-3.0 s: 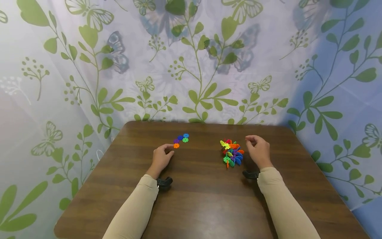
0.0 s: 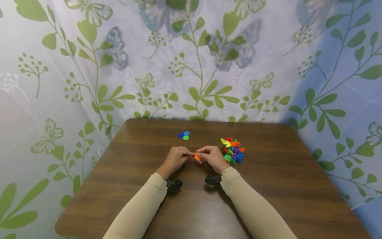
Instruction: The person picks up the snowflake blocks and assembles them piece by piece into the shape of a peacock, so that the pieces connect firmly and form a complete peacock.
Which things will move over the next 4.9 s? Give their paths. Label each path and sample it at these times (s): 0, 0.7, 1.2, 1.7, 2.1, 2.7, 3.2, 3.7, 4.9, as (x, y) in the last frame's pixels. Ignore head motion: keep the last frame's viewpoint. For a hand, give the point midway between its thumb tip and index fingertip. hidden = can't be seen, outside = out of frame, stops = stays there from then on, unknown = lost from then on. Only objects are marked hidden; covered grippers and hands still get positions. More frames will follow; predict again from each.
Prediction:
purple snowflake block: (193, 154) (195, 151) (198, 150) (197, 150) (199, 148) (200, 149) (199, 151) (198, 154) (201, 152)
dark blue snowflake block: (181, 135) (181, 135) (182, 136) (183, 137) (182, 142) (191, 151) (191, 153) hidden (196, 150)
left hand: (196, 155) (192, 145) (187, 140) (187, 138) (186, 143) (193, 152) (194, 154) (195, 157) (192, 139)

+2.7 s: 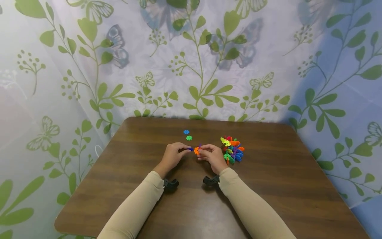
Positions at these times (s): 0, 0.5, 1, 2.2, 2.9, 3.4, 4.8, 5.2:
dark blue snowflake block: (191, 149) (191, 152) hidden (196, 149) (198, 145) stops
green snowflake block: (189, 138) (189, 138) (189, 138) (189, 138) (191, 146) (193, 149) (193, 150) (190, 146)
left hand: (193, 150) (194, 152) (195, 155) (192, 138) (194, 145) (195, 150) (195, 151) (192, 146)

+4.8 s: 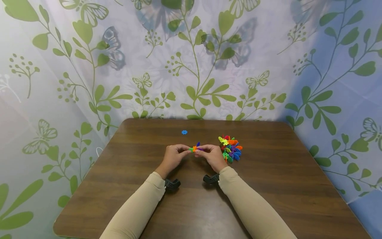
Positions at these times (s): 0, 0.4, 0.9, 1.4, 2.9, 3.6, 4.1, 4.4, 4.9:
orange snowflake block: (195, 149) (192, 146) (177, 140) (176, 143) (185, 150) (188, 154) stops
purple snowflake block: (200, 149) (196, 149) (183, 142) (180, 146) (187, 155) (189, 160) stops
dark blue snowflake block: (198, 144) (196, 143) (181, 137) (179, 142) hidden hidden hidden hidden hidden
green snowflake block: (191, 149) (188, 145) (173, 139) (172, 141) (182, 147) (187, 150) stops
light blue snowflake block: (184, 132) (184, 132) (184, 132) (183, 132) (195, 152) (192, 149) stops
left hand: (194, 151) (190, 146) (176, 139) (174, 138) (184, 145) (189, 150) stops
right hand: (199, 150) (197, 150) (193, 145) (185, 136) (197, 152) stops

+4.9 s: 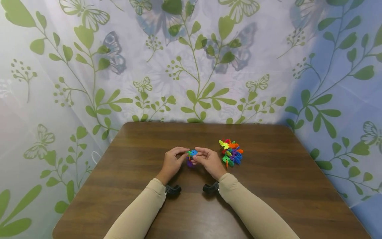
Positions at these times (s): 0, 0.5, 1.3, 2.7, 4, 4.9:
multicolored snowflake block assembly: (231, 153) (231, 153) (230, 152) (226, 156) stops
right hand: (197, 153) (199, 162) (237, 144) (228, 148) (230, 155) (228, 154)

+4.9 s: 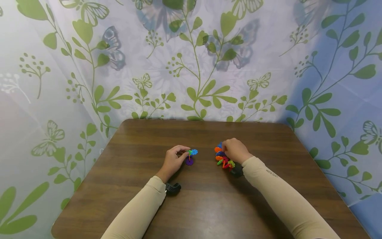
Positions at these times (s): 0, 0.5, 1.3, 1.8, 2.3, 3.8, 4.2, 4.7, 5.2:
multicolored snowflake block assembly: (225, 157) (217, 154) (211, 153) (210, 153) (210, 153) (207, 154) (203, 157) (198, 145) (196, 141)
orange snowflake block: (190, 157) (192, 158) (197, 159) (197, 159) (196, 159) (198, 164) (196, 169) (198, 158) (197, 153)
purple snowflake block: (190, 162) (191, 163) (197, 164) (197, 164) (196, 163) (198, 170) (198, 175) (201, 163) (201, 158)
dark blue snowflake block: hidden hidden hidden hidden hidden hidden (192, 171) (194, 163) (193, 159)
green snowflake block: (190, 153) (192, 153) (198, 154) (198, 154) (198, 154) (197, 159) (195, 164) (198, 153) (197, 149)
light blue snowflake block: (194, 152) (196, 153) (202, 153) (202, 153) (202, 153) (201, 156) (199, 160) (198, 149) (197, 145)
left hand: (192, 151) (194, 152) (199, 153) (200, 154) (200, 154) (194, 147) (198, 152) (190, 145) (189, 140)
right hand: (228, 152) (220, 150) (214, 150) (214, 149) (214, 150) (211, 152) (207, 153) (213, 142) (212, 143)

